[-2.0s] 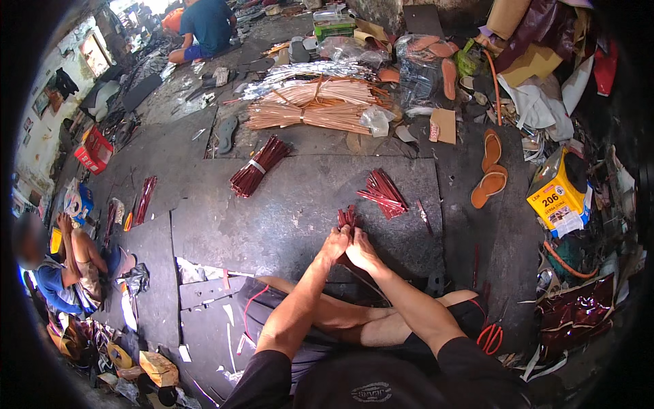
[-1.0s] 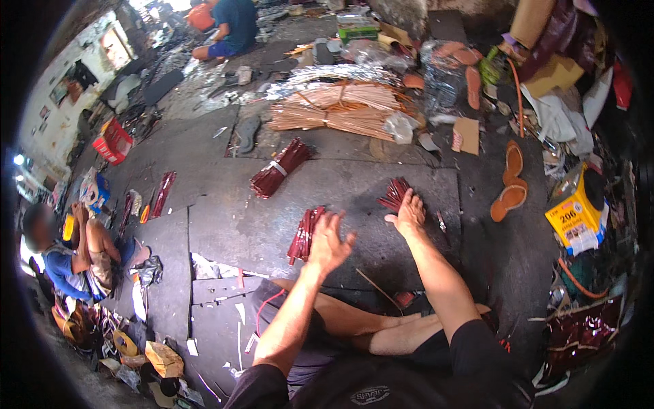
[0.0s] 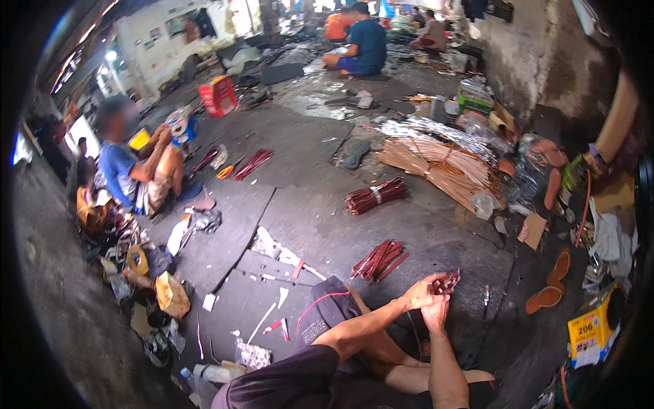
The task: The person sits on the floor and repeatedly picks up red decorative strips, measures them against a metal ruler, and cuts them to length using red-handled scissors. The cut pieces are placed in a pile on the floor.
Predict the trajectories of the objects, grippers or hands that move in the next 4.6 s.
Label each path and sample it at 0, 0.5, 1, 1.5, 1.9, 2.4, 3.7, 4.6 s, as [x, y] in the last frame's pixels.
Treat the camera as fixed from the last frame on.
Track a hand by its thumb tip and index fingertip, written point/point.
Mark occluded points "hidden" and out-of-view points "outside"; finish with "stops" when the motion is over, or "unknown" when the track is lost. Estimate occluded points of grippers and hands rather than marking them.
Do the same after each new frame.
bunch of shiny red strips: [443, 284] [423, 278] [423, 291] [419, 284] [418, 286] [415, 282] [416, 286] [413, 287]
left hand: [451, 298]/[451, 273] [434, 271]/[437, 277] [432, 289]/[433, 294] [428, 284]/[430, 284] [427, 289]/[429, 287] [427, 285]/[427, 282] [426, 286]/[425, 284] [425, 291]/[424, 288]
right hand: [434, 288]/[441, 279] [429, 298]/[433, 286] [428, 297]/[431, 293] [433, 293]/[432, 292] [427, 295]/[430, 294] [432, 293]/[436, 291] [458, 287]/[463, 288] [446, 287]/[445, 287]

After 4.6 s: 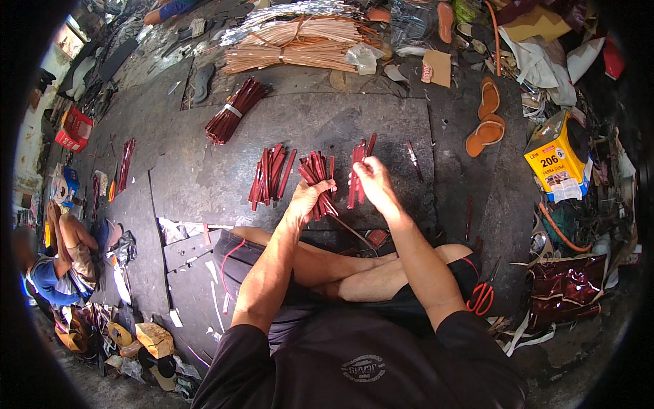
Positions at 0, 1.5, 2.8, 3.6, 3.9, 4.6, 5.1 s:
right hand: [356, 165]/[355, 165] [341, 178]/[342, 177] [342, 176]/[344, 173] [340, 176]/[341, 176] [341, 175]/[341, 177] [352, 167]/[358, 169] [343, 175]/[342, 176]

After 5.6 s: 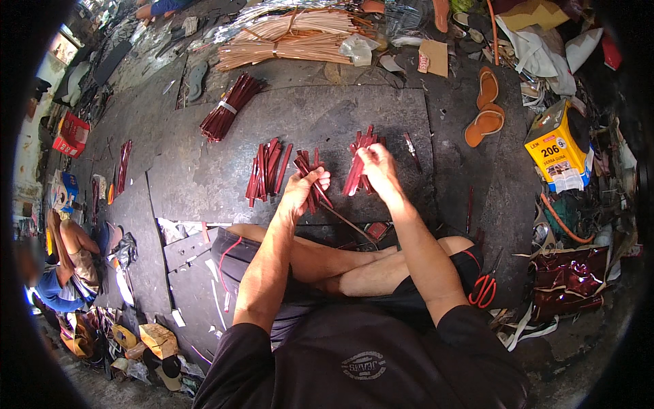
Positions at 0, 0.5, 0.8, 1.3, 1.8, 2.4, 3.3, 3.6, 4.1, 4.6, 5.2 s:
bunch of shiny red strips: [312, 180] [327, 184] [327, 182] [325, 177] [330, 179] [327, 176] [368, 154] stops
small handful of red strips: hidden hidden hidden hidden hidden hidden [335, 183] [333, 181] [334, 182] [333, 180] [318, 177]
left hand: [321, 169]/[324, 169] [331, 178]/[336, 171] [335, 176]/[332, 168] [336, 176]/[329, 169] [333, 175]/[334, 168] [331, 174]/[332, 168] [331, 174]/[341, 171] [324, 170]/[335, 167] [335, 179]/[340, 166] [324, 169]/[342, 165] [314, 167]/[323, 164]
right hand: [359, 151]/[360, 152] [338, 167]/[340, 172] [337, 171]/[340, 171] [369, 150]/[378, 147] [342, 164]/[342, 165] [345, 160]/[351, 158] [341, 164]/[341, 166] [347, 161]/[346, 162] [342, 164]/[344, 166] [343, 164]/[345, 164] [335, 167]/[336, 173]

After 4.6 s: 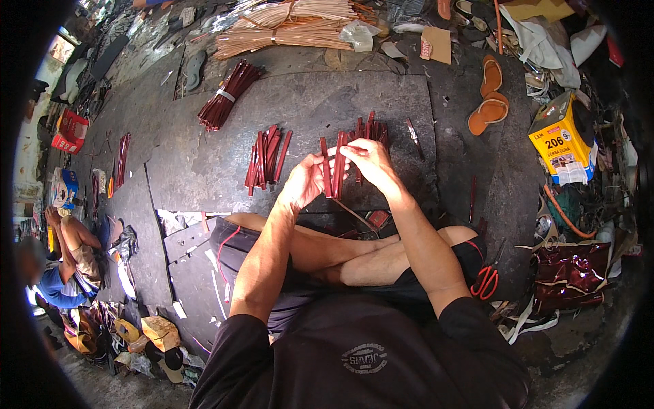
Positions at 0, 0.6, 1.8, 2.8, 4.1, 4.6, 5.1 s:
single red strip: [472, 202] hidden [459, 187] [468, 208] stops
small handful of red strips: [333, 168] [318, 165] [386, 203] [339, 198] [340, 199] [334, 206] [408, 180]
left hand: [323, 156]/[342, 152] [314, 155]/[323, 151] [395, 192]/[394, 186] [348, 181]/[351, 182] [347, 195]/[349, 194] [341, 199]/[341, 198] [409, 177]/[411, 170]
right hand: [343, 150]/[345, 151] [335, 154]/[336, 160] [451, 193]/[450, 189] [479, 252]/[485, 250] [492, 210]/[485, 208] [532, 215]/[536, 214] [449, 200]/[457, 198]

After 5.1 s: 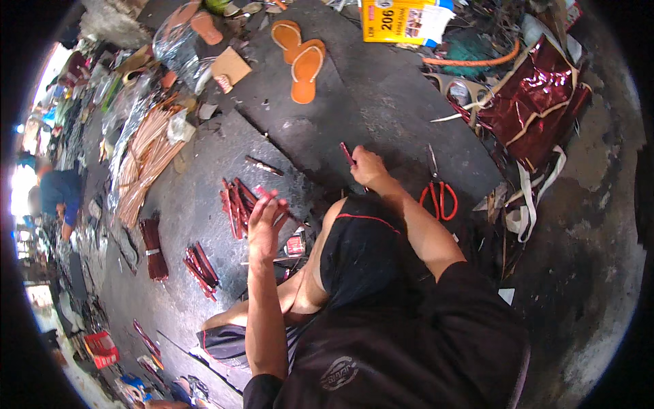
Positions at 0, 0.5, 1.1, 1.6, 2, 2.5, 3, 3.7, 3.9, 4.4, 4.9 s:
single red strip: [354, 164] [295, 173] hidden hidden hidden hidden hidden hidden hidden hidden hidden
small handful of red strips: [277, 206] [290, 168] [237, 221] [245, 217] [278, 161] [469, 162] [482, 163] [476, 162] [435, 161] [227, 170] [238, 218]
left hand: [273, 204]/[274, 195] [288, 172]/[292, 162] [228, 220]/[229, 214] [237, 216]/[239, 207] [247, 219]/[250, 203] [241, 255]/[244, 244] [242, 256]/[246, 245] [239, 257]/[243, 246] [239, 256]/[241, 245] [233, 230]/[230, 224] [238, 230]/[240, 225]
right hand: [347, 169]/[354, 158] [305, 171]/[303, 165] [314, 177]/[317, 176] [277, 224]/[272, 214] [309, 182]/[309, 178] [467, 180]/[471, 179] [478, 178]/[482, 176] [468, 173]/[476, 171] [468, 171]/[476, 167] [239, 186]/[240, 178] [245, 220]/[245, 216]

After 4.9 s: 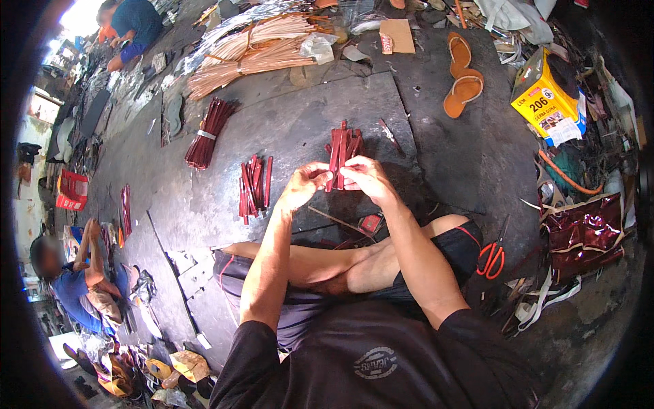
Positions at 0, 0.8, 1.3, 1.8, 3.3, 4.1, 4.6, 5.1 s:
bunch of shiny red strips: [345, 148] [345, 148] [345, 148] [347, 154] [318, 131] [315, 155] stops
small handful of red strips: [337, 164] [479, 144] hidden hidden hidden hidden hidden hidden
left hand: [332, 174]/[333, 171] [325, 175]/[324, 169] [332, 170]/[328, 161] [329, 145]/[329, 156] [300, 132]/[280, 128] unknown
right hand: [342, 170]/[342, 166] [476, 159]/[476, 152] [507, 211]/[508, 206] [340, 162]/[370, 147] [324, 158]/[336, 131] [374, 153]/[390, 124] [361, 153]/[380, 119] [397, 126]/[363, 133]

